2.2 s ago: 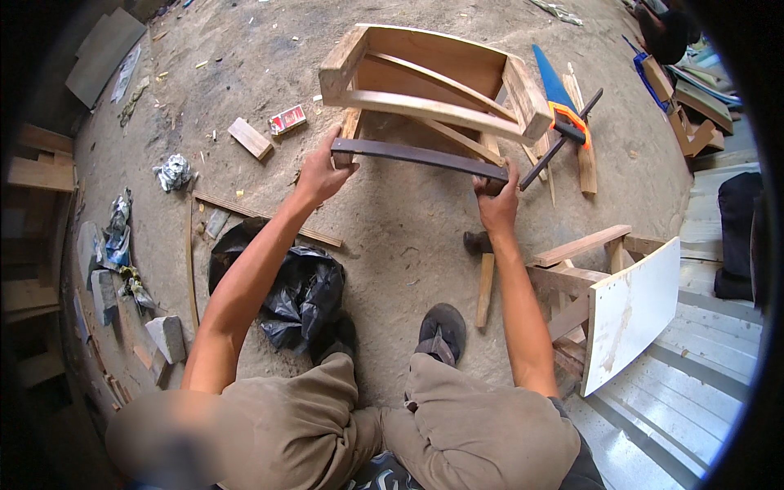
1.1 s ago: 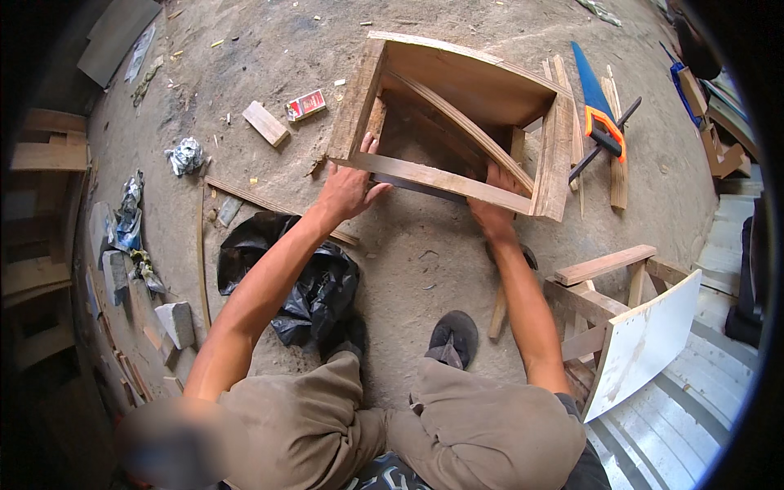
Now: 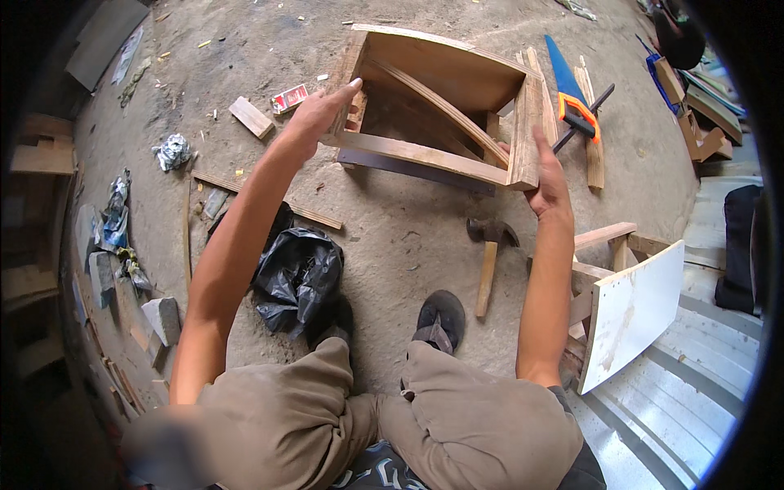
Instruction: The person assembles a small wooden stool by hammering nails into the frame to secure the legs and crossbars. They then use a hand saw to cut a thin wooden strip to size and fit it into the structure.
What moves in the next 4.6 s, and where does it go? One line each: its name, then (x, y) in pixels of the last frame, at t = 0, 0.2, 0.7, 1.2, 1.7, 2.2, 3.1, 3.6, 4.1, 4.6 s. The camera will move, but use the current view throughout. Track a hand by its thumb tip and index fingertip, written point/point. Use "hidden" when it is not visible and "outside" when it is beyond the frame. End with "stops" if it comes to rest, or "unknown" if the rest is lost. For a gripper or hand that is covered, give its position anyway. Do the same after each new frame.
wooden stool with plain plywood top: (435, 108) (433, 104) (429, 98) (423, 99) (429, 106) (426, 123) (425, 106) stops
left hand: (357, 80)/(355, 99) (357, 82)/(348, 101) (336, 101)/(335, 113) (346, 132)/(341, 121) (307, 70)/(337, 85) (295, 59)/(334, 70) (333, 79)/(351, 100) (293, 189)/(306, 188) (275, 270)/(275, 263) (283, 283)/(277, 273)
right hand: (537, 126)/(518, 133) (518, 127)/(514, 134) (520, 140)/(515, 139) (491, 159)/(496, 149) (576, 123)/(531, 113) (574, 114)/(537, 107) (520, 115)/(513, 120) (512, 211)/(530, 198) (312, 287)/(303, 267) (320, 236)/(318, 220)

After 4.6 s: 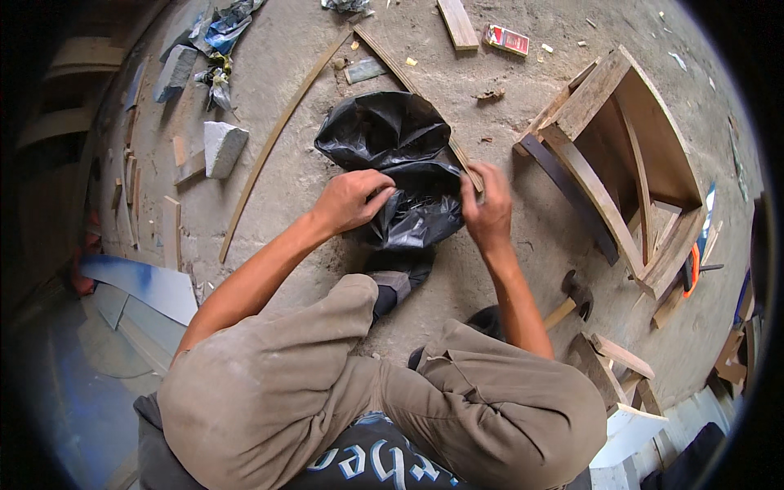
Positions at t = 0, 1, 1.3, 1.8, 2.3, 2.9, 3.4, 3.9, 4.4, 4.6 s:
wooden stool with plain plywood top: (615, 169) (615, 169) (615, 169) (615, 169) (629, 166) (640, 176) stops
thin wooden strip: (423, 108) (554, 236) (594, 256) (618, 255) (643, 248) (639, 242) (637, 248) (639, 241) (633, 228) (631, 224)
left hand: (389, 197)/(389, 183) (473, 100)/(486, 89) (503, 146)/(512, 132) (521, 144)/(530, 138) (582, 95)/(577, 107) (563, 147)/(583, 123) (563, 140)/(578, 129) (564, 144)/(593, 107) (558, 122)/(569, 105) (550, 111)/(555, 92)
right hand: (458, 184)/(467, 168) (578, 344)/(589, 332) (618, 324)/(630, 312) (629, 293)/(641, 276) (653, 287)/(665, 271) (643, 273)/(657, 258) (640, 278)/(657, 264) (644, 282)/(662, 266) (640, 263)/(653, 243) (650, 273)/(671, 263)

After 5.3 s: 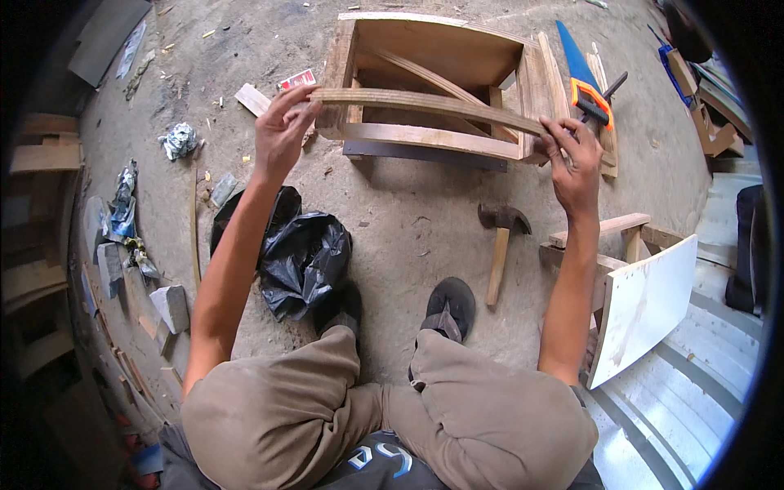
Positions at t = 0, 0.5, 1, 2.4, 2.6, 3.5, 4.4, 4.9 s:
wooden stool with plain plywood top: (435, 88) (435, 88) (435, 88) (440, 94) (442, 97) (440, 109) stops
thin wooden strip: (468, 110) (484, 69) (482, 70) (476, 220) (442, 204) (370, 208) (370, 210) (488, 201)
left hand: (314, 103)/(316, 88) (337, 53)/(337, 51) (337, 53)/(337, 64) (350, 164)/(349, 159) (355, 176)/(353, 171) (357, 133)/(349, 126) (362, 142)/(354, 135) (402, 182)/(398, 161)
right hand: (546, 139)/(544, 118) (529, 95)/(531, 69) (524, 97)/(525, 71) (474, 277)/(479, 273) (445, 253)/(456, 237) (367, 243)/(379, 218) (369, 224)/(377, 205) (482, 216)/(496, 202)

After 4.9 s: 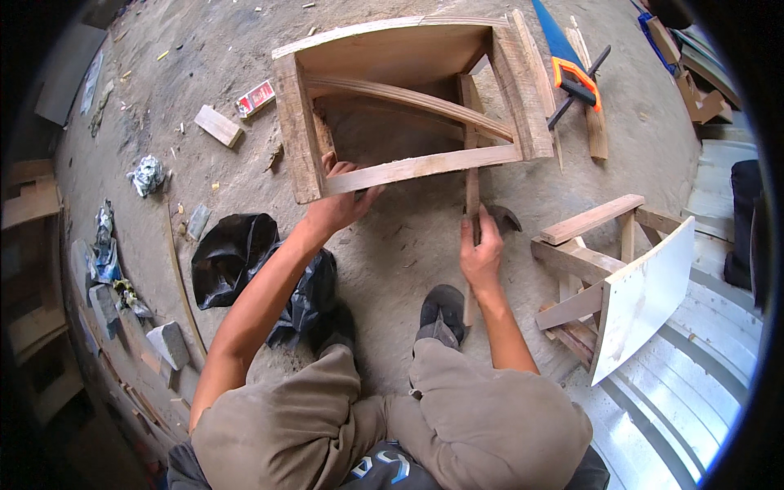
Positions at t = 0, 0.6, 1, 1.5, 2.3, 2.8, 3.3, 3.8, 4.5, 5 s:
wooden stool with plain plywood top: (410, 108) (409, 107) (410, 104) (407, 108) (254, 72) (369, 95) (450, 93) (312, 125) (282, 116) (282, 116)
thin wooden strip: (472, 202) (493, 195) (495, 186) (464, 188) (524, 224) (562, 46) (626, 105) (510, 42) (494, 94) (493, 111)
left hand: (378, 190)/(371, 169) (377, 190)/(367, 170) (372, 183)/(367, 164) (296, 125)/(318, 123) (360, 41)/(292, 47) (499, 200)/(462, 113) (331, 120)/(359, 109) (243, 144)/(276, 136) (243, 153)/(230, 119) (278, 177)/(276, 155)
right hand: (467, 220)/(481, 202) (493, 204)/(497, 193) (487, 192)/(494, 186) (452, 196)/(453, 198) (508, 212)/(509, 218) (507, 81)/(524, 57) (589, 113)/(566, 98) (497, 104)/(522, 50) (549, 113)/(528, 81) (474, 125)/(472, 94)

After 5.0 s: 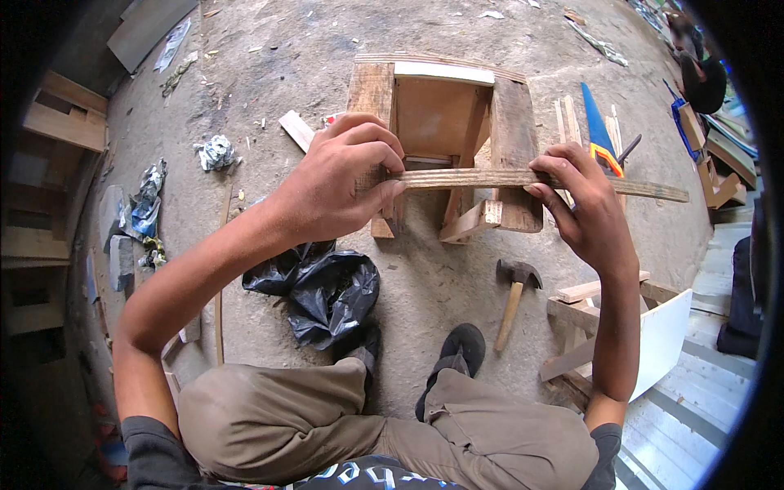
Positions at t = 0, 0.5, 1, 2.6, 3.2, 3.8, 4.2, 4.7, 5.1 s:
thin wooden strip: (551, 180) (541, 186) (535, 187) (540, 203) (539, 198) (539, 199) (539, 199) (534, 199) (531, 198)
left hand: (393, 188)/(395, 171) (420, 227)/(407, 172) (389, 231)/(383, 170) (467, 204)/(470, 180) (400, 103)/(445, 121) (449, 158)/(465, 156) (454, 198)/(466, 173) (375, 145)/(397, 152) (396, 198)/(414, 158)
right hand: (536, 187)/(539, 167) (521, 187)/(524, 170) (492, 195)/(492, 172) (515, 209)/(507, 178) (509, 216)/(512, 198) stops

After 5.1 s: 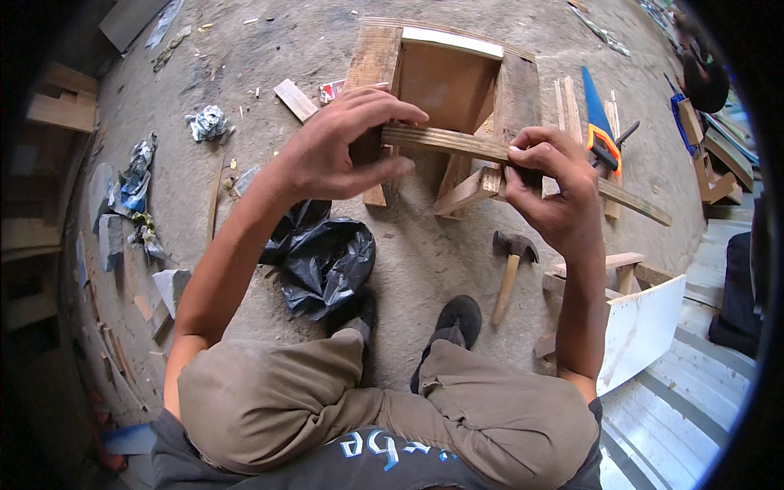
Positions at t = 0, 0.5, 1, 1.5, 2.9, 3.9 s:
wooden stool with plain plywood top: (443, 110) (443, 110) (443, 110) (443, 110) (480, 39) (494, 113)
thin wooden strip: (539, 162) (541, 170) (542, 166) (546, 166) (330, 55) (423, 71)
left hand: (401, 157)/(420, 116) (482, 168)/(499, 137) (485, 172)/(488, 143) (486, 169)/(489, 139) (286, 126)/(293, 125) (359, 123)/(360, 116)
right hand: (514, 175)/(520, 158) (514, 176)/(519, 160) (515, 182)/(520, 163) (514, 175)/(520, 160) (523, 83)/(530, 76) (552, 178)/(540, 158)

